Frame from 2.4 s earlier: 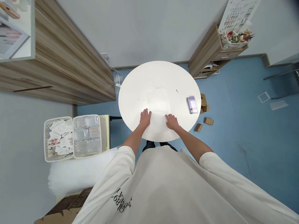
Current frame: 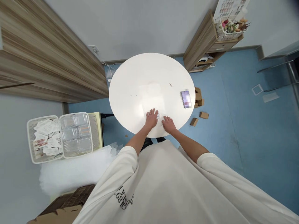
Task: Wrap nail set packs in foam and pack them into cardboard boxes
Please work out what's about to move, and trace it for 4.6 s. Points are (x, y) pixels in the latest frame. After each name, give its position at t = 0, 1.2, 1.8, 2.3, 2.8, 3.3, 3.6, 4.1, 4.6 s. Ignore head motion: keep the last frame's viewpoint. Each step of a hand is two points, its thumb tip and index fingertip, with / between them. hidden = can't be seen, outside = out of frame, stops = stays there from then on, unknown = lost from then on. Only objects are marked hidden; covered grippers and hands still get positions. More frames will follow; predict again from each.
white foam sheet: (153, 103) (152, 101) (152, 101) (151, 105) (153, 101) (152, 102) (152, 102) (153, 110) (154, 108)
left hand: (156, 119)/(158, 111) (152, 116)/(156, 113) (154, 119)/(156, 114) (154, 122)/(154, 117) (152, 110)/(153, 110) (148, 108)/(147, 106) (153, 115)/(154, 105) (153, 123)/(155, 115) (154, 113)/(154, 112)
right hand: (165, 125)/(163, 123) (162, 113)/(163, 114) (162, 117)/(159, 113) (158, 120)/(155, 117) (156, 111)/(156, 110) (157, 110)/(157, 106) (157, 113)/(157, 105) (158, 123)/(157, 115) (160, 116)/(161, 108)

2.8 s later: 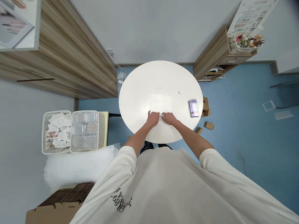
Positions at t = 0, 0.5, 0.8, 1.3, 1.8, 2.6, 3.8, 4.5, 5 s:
white foam sheet: (160, 107) (159, 108) (159, 107) (159, 115) (161, 114) (163, 113) (158, 112) (154, 113) (155, 112)
left hand: (158, 116)/(159, 115) (155, 113)/(154, 111) (159, 120)/(161, 111) (158, 128)/(161, 120) (160, 119)/(160, 117) (161, 118)/(161, 112) (157, 118)/(159, 109) (153, 117)/(150, 116) (154, 118)/(152, 117)
right hand: (162, 117)/(162, 115) (163, 116)/(163, 112) (163, 119)/(164, 111) (163, 129)/(162, 121) (165, 122)/(167, 114) (169, 118)/(172, 117) (163, 117)/(161, 113) (160, 118)/(160, 111) (160, 119)/(160, 111)

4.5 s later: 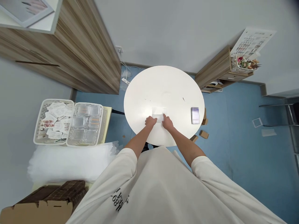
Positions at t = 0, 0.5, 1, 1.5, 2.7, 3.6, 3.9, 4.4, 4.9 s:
white foam sheet: (158, 115) (158, 114) (162, 114) (163, 114) (160, 121) (160, 120) (151, 118) (134, 108) (134, 108)
left hand: (156, 119)/(154, 117) (157, 120)/(156, 119) (162, 120)/(164, 121) (160, 123)/(164, 119) (160, 126)/(159, 122) (158, 131)/(159, 122) (149, 129)/(149, 119) (131, 119)/(132, 109) (132, 118)/(135, 109)
right hand: (163, 121)/(164, 114) (163, 122)/(164, 114) (165, 122)/(165, 115) (166, 125)/(164, 118) (164, 124)/(163, 124) (162, 123)/(163, 123) (152, 120)/(154, 120) (136, 110)/(138, 109) (142, 111)/(142, 110)

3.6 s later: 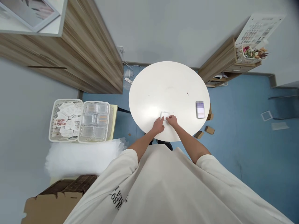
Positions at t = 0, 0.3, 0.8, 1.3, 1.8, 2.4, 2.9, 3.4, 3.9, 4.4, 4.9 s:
white foam sheet: (164, 116) (156, 113) (139, 104) stops
brown cardboard box blank: (50, 208) (50, 208) (50, 208) (50, 208) (50, 208) (50, 208) (50, 208) (60, 206) (63, 203) (64, 201) (57, 207)
left hand: (163, 126)/(164, 117) (155, 124)/(153, 115) (137, 115)/(137, 105) (137, 115)/(139, 105) (137, 118)/(138, 108) (143, 145)/(139, 135) (112, 182)/(106, 174) (84, 217)/(71, 217) (86, 219)/(74, 214) (85, 220)/(77, 213) outside/(76, 219)
right hand: (167, 118)/(168, 118) (157, 116)/(159, 116) (141, 106)/(142, 106) (147, 107)/(146, 107) (153, 113)/(151, 113) (155, 134)/(152, 133) (120, 163)/(118, 162) (85, 207)/(79, 207) (91, 201)/(81, 200) (90, 200)/(83, 197) (78, 210)/(84, 203)

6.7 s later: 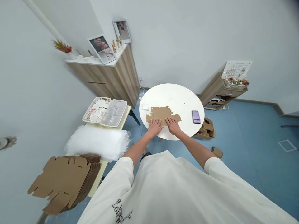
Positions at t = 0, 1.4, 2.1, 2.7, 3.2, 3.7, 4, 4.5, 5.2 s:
brown cardboard box blank: (162, 116) (168, 103) (168, 106) stops
left hand: (163, 127)/(161, 121) (162, 117)/(164, 116) (162, 119)/(163, 120) (161, 119)/(164, 119) (162, 120)/(166, 117) (162, 120)/(166, 117) (164, 120)/(166, 118) (163, 121)/(166, 118) (156, 115)/(156, 110)
right hand: (170, 127)/(166, 119) (171, 120)/(170, 117) (171, 120)/(170, 122) (176, 109)/(176, 108) (177, 109)/(176, 109) (177, 111)/(177, 111) (169, 116)/(169, 115) (168, 119)/(169, 117) (168, 119)/(169, 117)

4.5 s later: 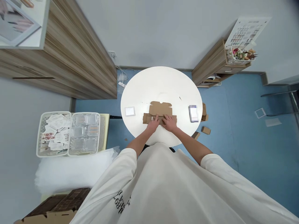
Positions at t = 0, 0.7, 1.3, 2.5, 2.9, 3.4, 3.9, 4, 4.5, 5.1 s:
left hand: (156, 127)/(159, 122) (146, 123)/(146, 114) (149, 121)/(150, 115) (155, 120)/(154, 118) (154, 120)/(153, 119) (154, 120)/(153, 121) (153, 121)/(152, 121) (153, 121)/(152, 121) (155, 127)/(156, 114) (154, 127)/(156, 115)
right hand: (162, 125)/(162, 121) (162, 124)/(162, 120) (162, 124)/(162, 121) (162, 127)/(163, 120) (162, 127)/(163, 116) (162, 127)/(163, 116) (162, 127)/(163, 116) (162, 127)/(163, 116) (162, 126)/(162, 117) (174, 127)/(178, 118)

